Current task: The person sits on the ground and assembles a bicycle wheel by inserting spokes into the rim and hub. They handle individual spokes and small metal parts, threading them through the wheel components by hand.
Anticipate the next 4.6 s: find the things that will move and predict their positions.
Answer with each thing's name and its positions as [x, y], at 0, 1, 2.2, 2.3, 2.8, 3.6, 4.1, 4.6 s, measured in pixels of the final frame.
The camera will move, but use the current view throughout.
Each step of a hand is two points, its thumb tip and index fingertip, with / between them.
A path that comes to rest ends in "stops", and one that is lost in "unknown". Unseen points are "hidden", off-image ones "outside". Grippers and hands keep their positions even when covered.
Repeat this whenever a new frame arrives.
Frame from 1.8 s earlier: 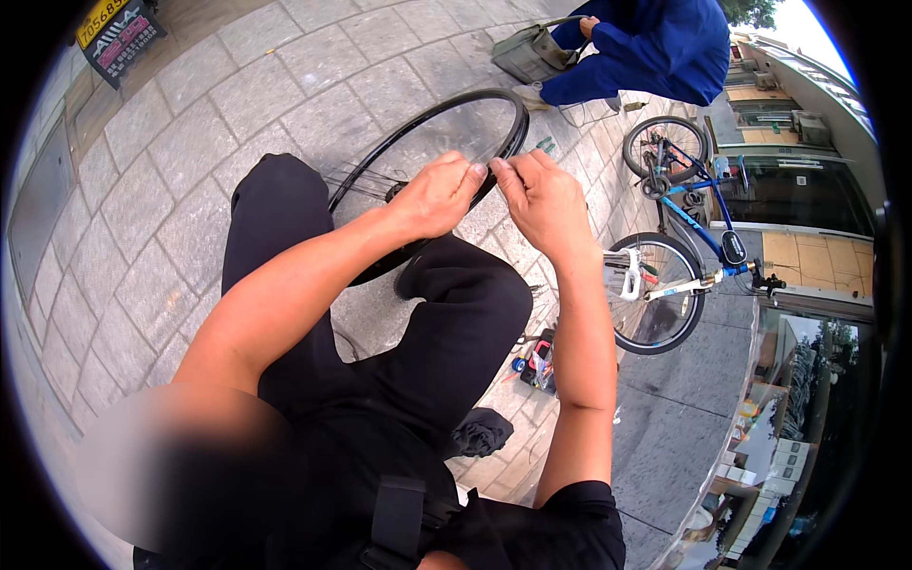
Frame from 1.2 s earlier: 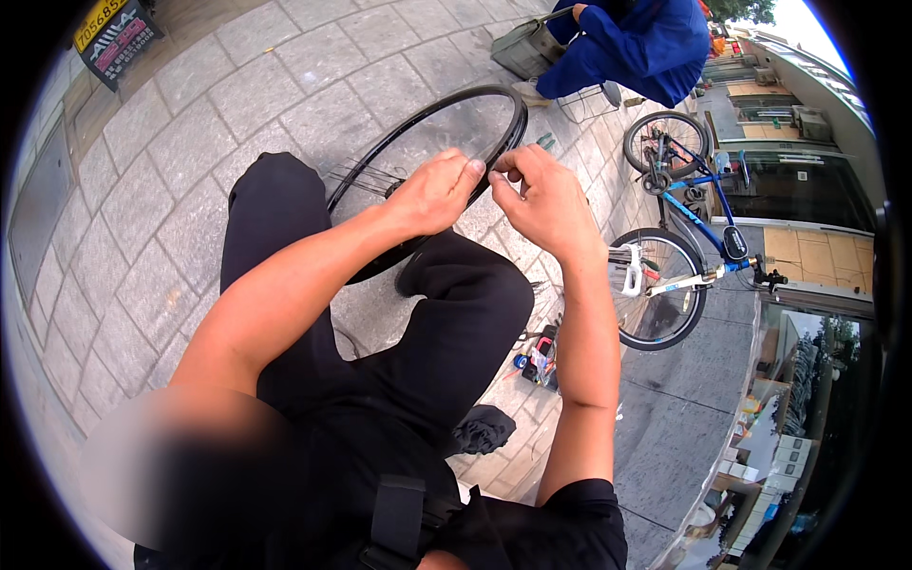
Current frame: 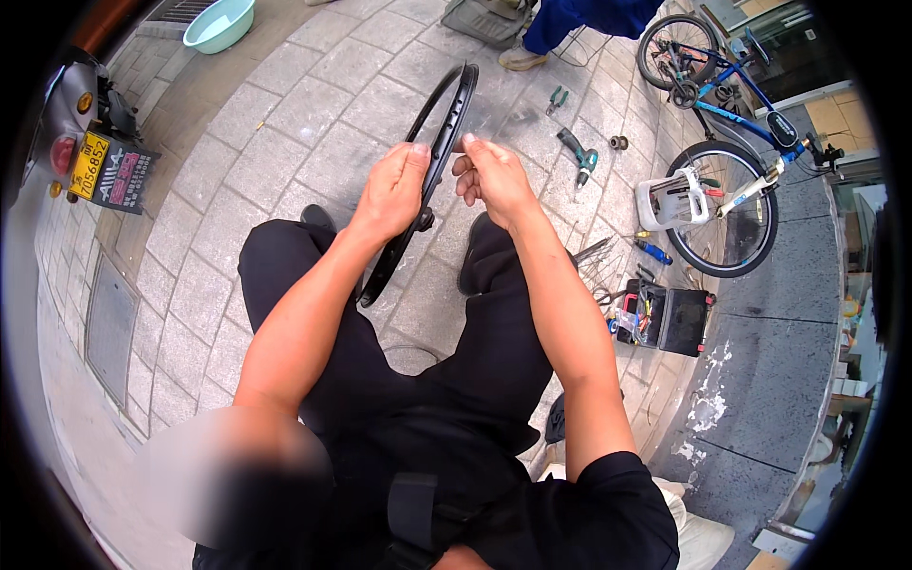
black bicycle wheel rim: [420, 182] [417, 176] [382, 161] [382, 160] [384, 161] [386, 162] [376, 173] [370, 175]
black wheel hub with spokes: [423, 219] hidden [385, 169] [384, 175] [391, 188] [392, 183] [401, 189] [394, 181]
left hand: [420, 148]/[431, 168] [405, 132]/[413, 146] [363, 103]/[374, 118] [364, 103]/[375, 117] [357, 107]/[367, 120] [356, 107]/[365, 117] [337, 116]/[348, 125] [334, 113]/[348, 127]
right hand: [468, 137]/[451, 152] [419, 168]/[414, 162] [348, 204]/[352, 209] [341, 214]/[342, 216] [343, 225]/[348, 218] [328, 225]/[331, 214] [340, 225]/[339, 216] [371, 232]/[368, 214]

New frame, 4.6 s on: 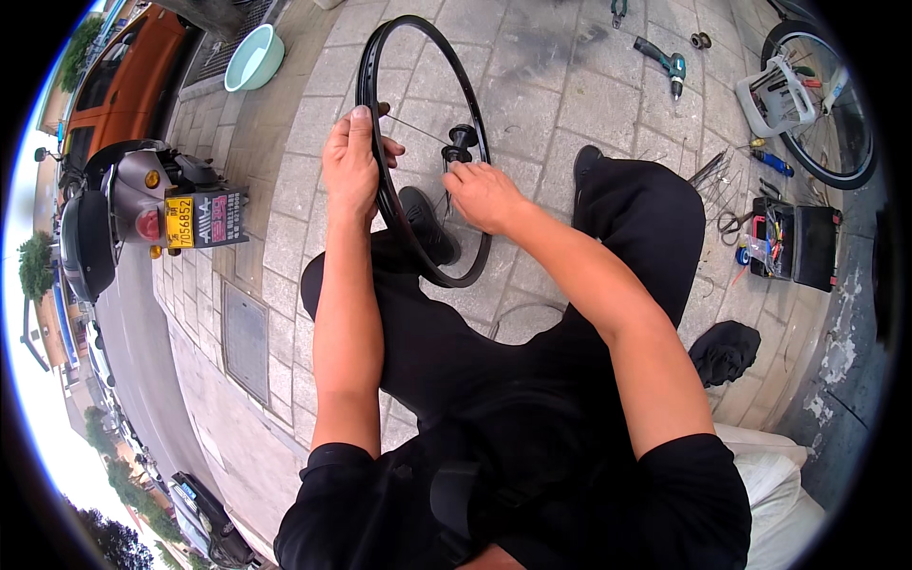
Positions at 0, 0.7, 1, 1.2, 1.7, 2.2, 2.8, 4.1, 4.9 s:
black bicycle wheel rim: [423, 150] [425, 154] [446, 154] [444, 161] [463, 163] [454, 164] [463, 181] [458, 184] [476, 130]
black wheel hub with spokes: [459, 145] [455, 169] [470, 165] [470, 179] [492, 173] hidden hidden hidden [508, 160]
left hand: [358, 108]/[384, 112] [369, 102]/[391, 105] [426, 159]/[434, 157] [434, 172]/[450, 178] [457, 156]/[471, 156] [435, 154]/[462, 161] [452, 204]/[460, 183] [466, 213]/[443, 191] [388, 134]/[406, 130]
right hand: [460, 200]/[452, 183] [466, 198]/[455, 185] [474, 186]/[469, 172] [477, 191]/[472, 179] [492, 198]/[485, 186] [493, 184]/[476, 183] [471, 180]/[463, 171] [458, 212]/[457, 199] [689, 201]/[688, 203]

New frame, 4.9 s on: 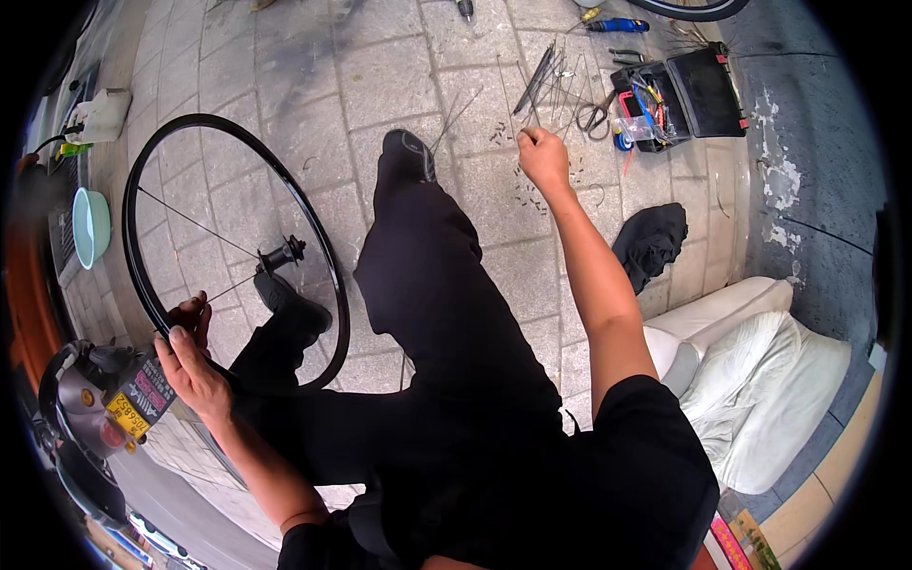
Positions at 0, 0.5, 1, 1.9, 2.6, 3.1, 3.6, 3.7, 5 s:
black bicycle wheel rim: [235, 254] [228, 242] [203, 251] [232, 318] [254, 310] [267, 298] [275, 294] [276, 294] [286, 285]
black wheel hub with spokes: [281, 255] [271, 245] [253, 241] [266, 325] [274, 329] [284, 314] [287, 309] [289, 308] [297, 298]
small spoke nipple: hidden [502, 145] [464, 154] [224, 246] [230, 284] [249, 257] [257, 256] [260, 252] hidden
left hand: [173, 333]/[184, 309] [142, 342]/[155, 312] [158, 330]/[167, 307] [226, 312]/[228, 313] [280, 278]/[255, 280] [294, 263]/[276, 269] [303, 256]/[277, 263] [305, 256]/[279, 262] [323, 250]/[300, 255]
right hand: [521, 132]/[524, 132] [502, 148]/[506, 144] [504, 146]/[508, 150] [233, 258]/[228, 226] [234, 289]/[223, 269] [253, 263]/[244, 241] [262, 262]/[251, 241] [264, 256]/[252, 236] [260, 272]/[270, 250]

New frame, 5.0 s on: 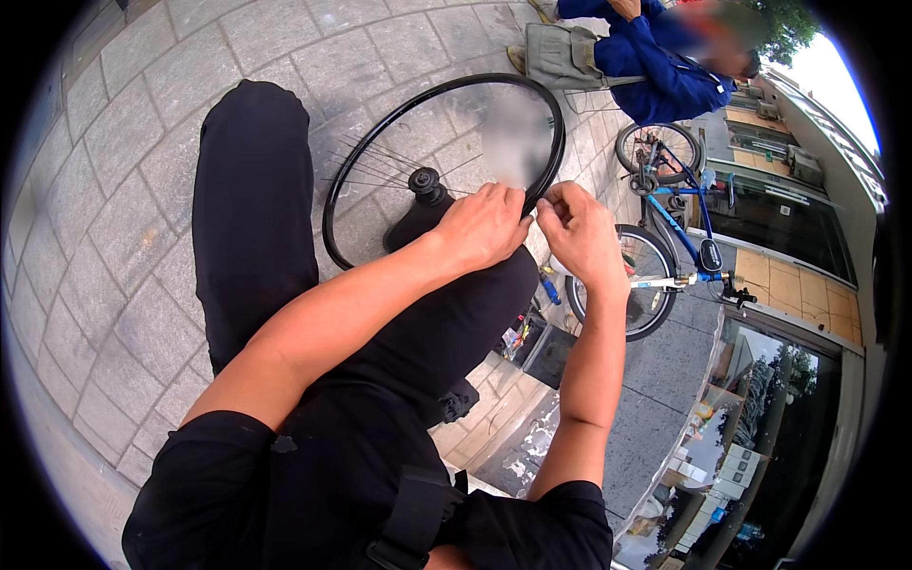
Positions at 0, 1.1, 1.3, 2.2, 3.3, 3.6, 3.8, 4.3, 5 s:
black bicycle wheel rim: [443, 177] [443, 173] [444, 174] [453, 167] [456, 127] [470, 122] [475, 119] [463, 122] [450, 115]
black wheel hub with spokes: [426, 185] [426, 183] [425, 183] [444, 157] [414, 126] [423, 129] [423, 128] [414, 119] [463, 131]
left hand: [524, 221]/[509, 203] [524, 217]/[509, 198] [521, 217]/[508, 199] [513, 200]/[502, 169] [481, 74]/[464, 78] [491, 82]/[470, 82] [491, 90]/[475, 84] [483, 76]/[466, 80] [455, 83]/[452, 70]
right hand: [547, 202]/[556, 208] [542, 198]/[554, 203] [544, 195]/[556, 201] [542, 189]/[529, 214] [350, 124]/[342, 133] [354, 110]/[348, 128] [364, 111]/[356, 123] [345, 131]/[340, 140] [339, 171]/[328, 165]

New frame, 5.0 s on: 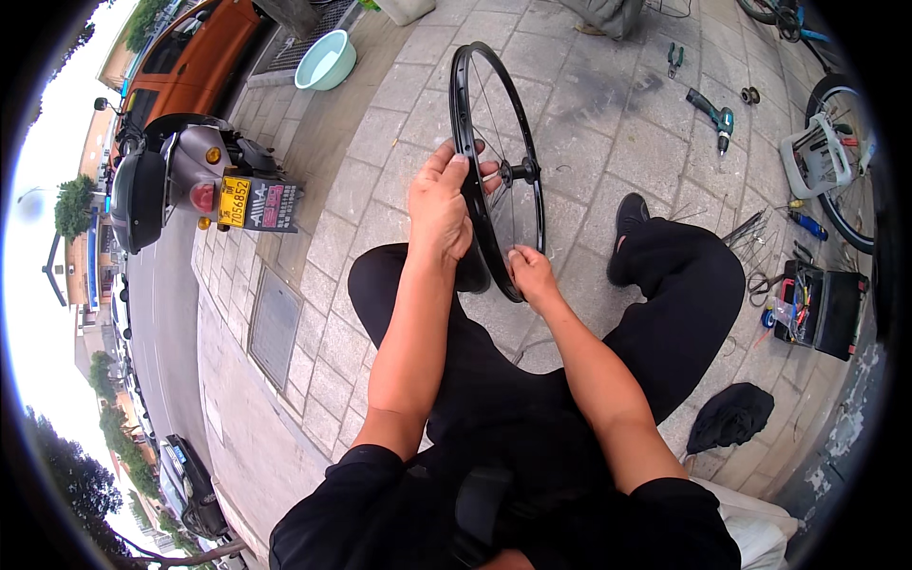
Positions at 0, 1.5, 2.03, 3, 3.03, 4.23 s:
black bicycle wheel rim: [497, 171] [502, 207] [509, 198] [518, 182] [517, 183] [517, 132]
black wheel hub with spokes: [520, 171] [520, 213] [520, 207] [534, 198] [533, 199] [537, 159]
left hand: [464, 155]/[468, 141] [485, 235]/[489, 209] [481, 228]/[487, 205] [515, 224]/[498, 206] [512, 220]/[498, 205] [439, 142]/[446, 133]
right hand: [510, 249]/[504, 248] [510, 210]/[503, 212] [507, 207]/[498, 209] [499, 201]/[496, 208] [499, 200]/[496, 207] [702, 271]/[703, 274]

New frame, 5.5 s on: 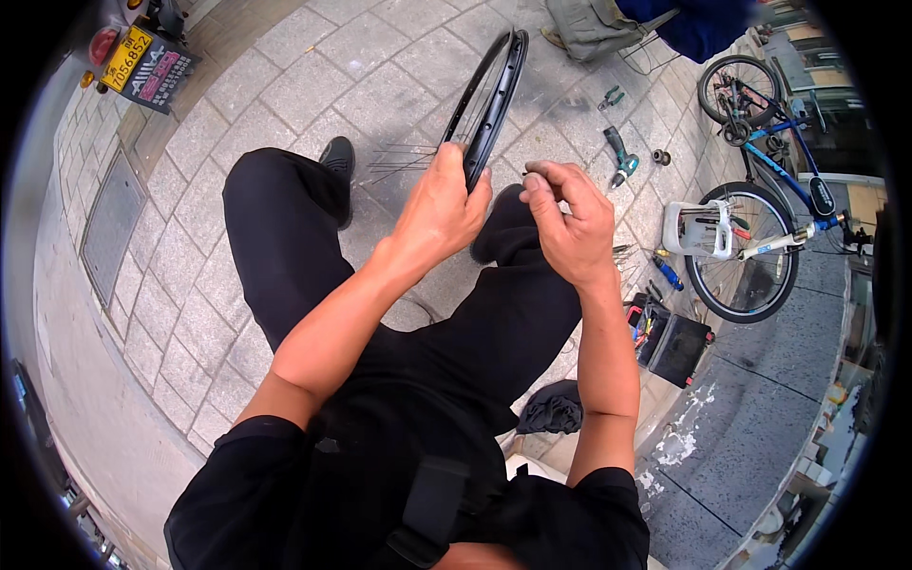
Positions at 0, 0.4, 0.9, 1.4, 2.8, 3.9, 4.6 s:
black bicycle wheel rim: [482, 135] [448, 162] [445, 162] [447, 164] [451, 158] [449, 162] [440, 164]
small spoke nipple: [524, 174] [491, 163] [494, 159] [494, 162] hidden hidden hidden
left hand: [486, 174]/[460, 166] [497, 176]/[474, 162] [503, 177]/[478, 164] [501, 179]/[480, 167] [506, 186]/[484, 172] stops
right hand: [536, 182]/[538, 168] [501, 167]/[501, 151] [505, 168]/[504, 153] [503, 170]/[505, 160] [507, 184]/[509, 166] [500, 174]/[527, 171] [498, 154]/[542, 170]

